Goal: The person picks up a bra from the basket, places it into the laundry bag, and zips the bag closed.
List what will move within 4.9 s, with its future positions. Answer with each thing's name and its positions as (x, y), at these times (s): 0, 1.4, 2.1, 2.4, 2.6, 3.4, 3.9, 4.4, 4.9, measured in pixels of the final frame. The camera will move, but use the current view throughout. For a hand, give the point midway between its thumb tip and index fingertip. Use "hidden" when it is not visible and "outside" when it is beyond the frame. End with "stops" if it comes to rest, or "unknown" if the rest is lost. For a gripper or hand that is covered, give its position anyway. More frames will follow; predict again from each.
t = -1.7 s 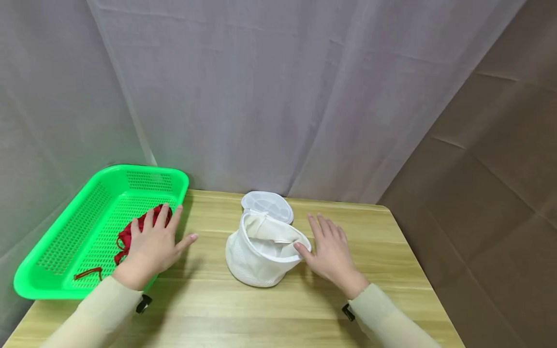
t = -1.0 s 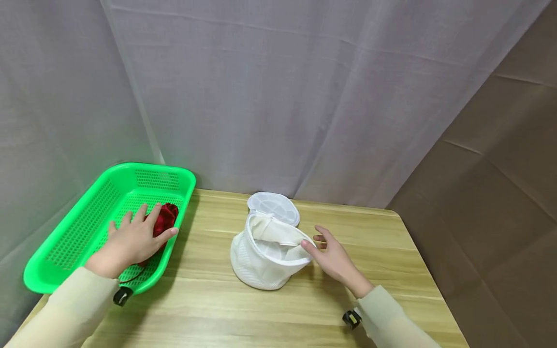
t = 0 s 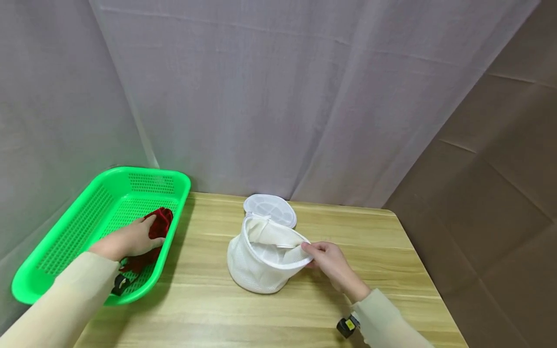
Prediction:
red bra: (157, 228) (153, 225) (158, 226) (160, 229) (167, 226) (225, 213) (248, 211) (265, 216) (278, 226)
left hand: (172, 227) (158, 236) (160, 237) (161, 237) (164, 234) (194, 217) (215, 213) (233, 216) (247, 220)

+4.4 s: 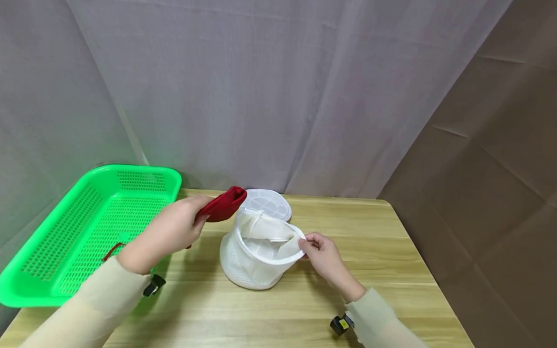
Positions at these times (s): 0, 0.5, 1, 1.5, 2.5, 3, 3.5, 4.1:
red bra: (222, 206) (239, 212) (256, 221) (254, 237) (260, 242) (264, 247) (251, 249) (252, 250)
white mesh laundry bag: (259, 249) (260, 252) (259, 253) (258, 257) (259, 261) stops
left hand: (223, 212) (238, 216) (254, 227) (254, 241) (262, 246) (270, 257) (237, 233) (244, 248)
right hand: (308, 240) (309, 243) (306, 243) (304, 244) (298, 245) (298, 248) stops

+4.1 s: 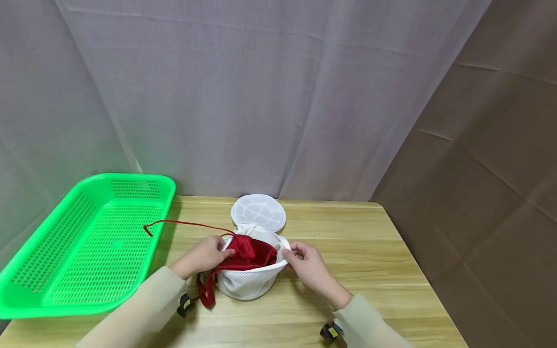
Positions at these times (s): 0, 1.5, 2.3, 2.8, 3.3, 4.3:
red bra: (247, 254) (237, 245) (237, 246) (236, 245) (235, 242) (254, 251)
white mesh laundry bag: (252, 267) (256, 255) (256, 255) (256, 255) (255, 255) (257, 262)
left hand: (239, 252) (230, 248) (236, 275) (229, 268) (225, 246) (265, 236)
right hand: (292, 253) (303, 242) (303, 243) (303, 243) stops

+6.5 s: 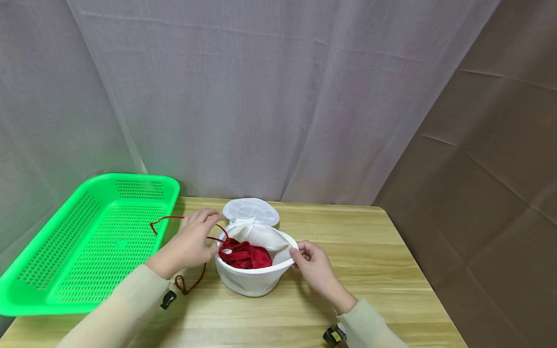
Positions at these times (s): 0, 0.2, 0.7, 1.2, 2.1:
left hand: (232, 229) (229, 229) (223, 235) (215, 237) (217, 209)

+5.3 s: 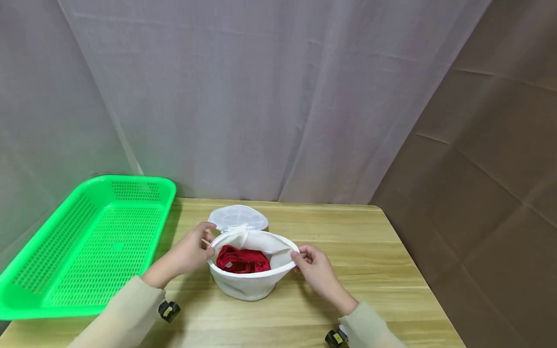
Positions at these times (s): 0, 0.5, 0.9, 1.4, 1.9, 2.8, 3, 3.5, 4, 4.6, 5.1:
left hand: (225, 238) (225, 218) (221, 217) (228, 223) (230, 220) (232, 219) (232, 223) (231, 241) (229, 239) (242, 237) (245, 228)

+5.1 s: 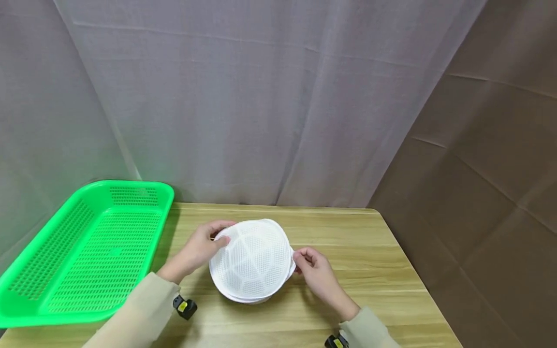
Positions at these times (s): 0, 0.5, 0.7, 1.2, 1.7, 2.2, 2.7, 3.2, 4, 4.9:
white mesh laundry bag: (252, 263) (253, 273) (256, 277) (251, 272) (251, 281) (250, 286) (248, 287) (244, 287) (247, 279) (246, 288)
left hand: (244, 231) (245, 244) (246, 250) (245, 239) (252, 245) (255, 248) (254, 247) (250, 242) (250, 234) (252, 245)
right hand: (302, 256) (300, 257) (301, 255) (302, 260) (281, 235) (271, 242) (273, 245) (275, 247) (279, 240) (277, 246)

